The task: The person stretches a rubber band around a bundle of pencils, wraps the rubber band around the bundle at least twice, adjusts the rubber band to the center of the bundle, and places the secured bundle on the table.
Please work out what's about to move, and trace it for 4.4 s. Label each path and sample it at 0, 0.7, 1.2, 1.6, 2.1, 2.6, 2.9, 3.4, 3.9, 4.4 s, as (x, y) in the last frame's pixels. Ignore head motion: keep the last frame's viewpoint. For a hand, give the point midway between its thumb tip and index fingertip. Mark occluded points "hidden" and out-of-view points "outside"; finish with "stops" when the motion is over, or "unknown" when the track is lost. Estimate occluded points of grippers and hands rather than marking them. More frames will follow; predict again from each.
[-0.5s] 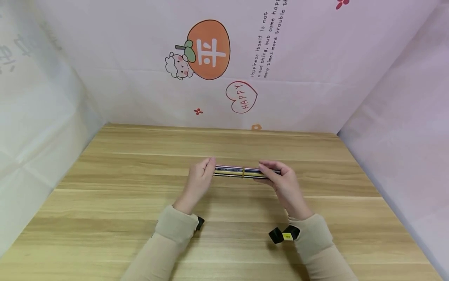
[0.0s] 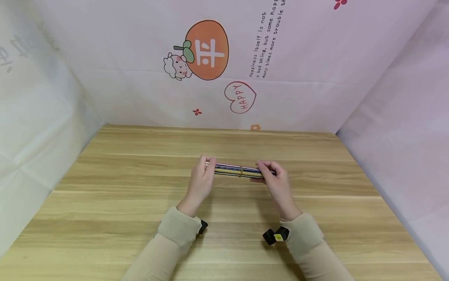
left hand: (219, 161) (216, 157) (221, 159) (225, 163) (224, 165) (221, 170) (216, 173) (217, 175) stops
right hand: (261, 163) (261, 164) (260, 160) (262, 163) (268, 165) (265, 170) (261, 173) (262, 175) stops

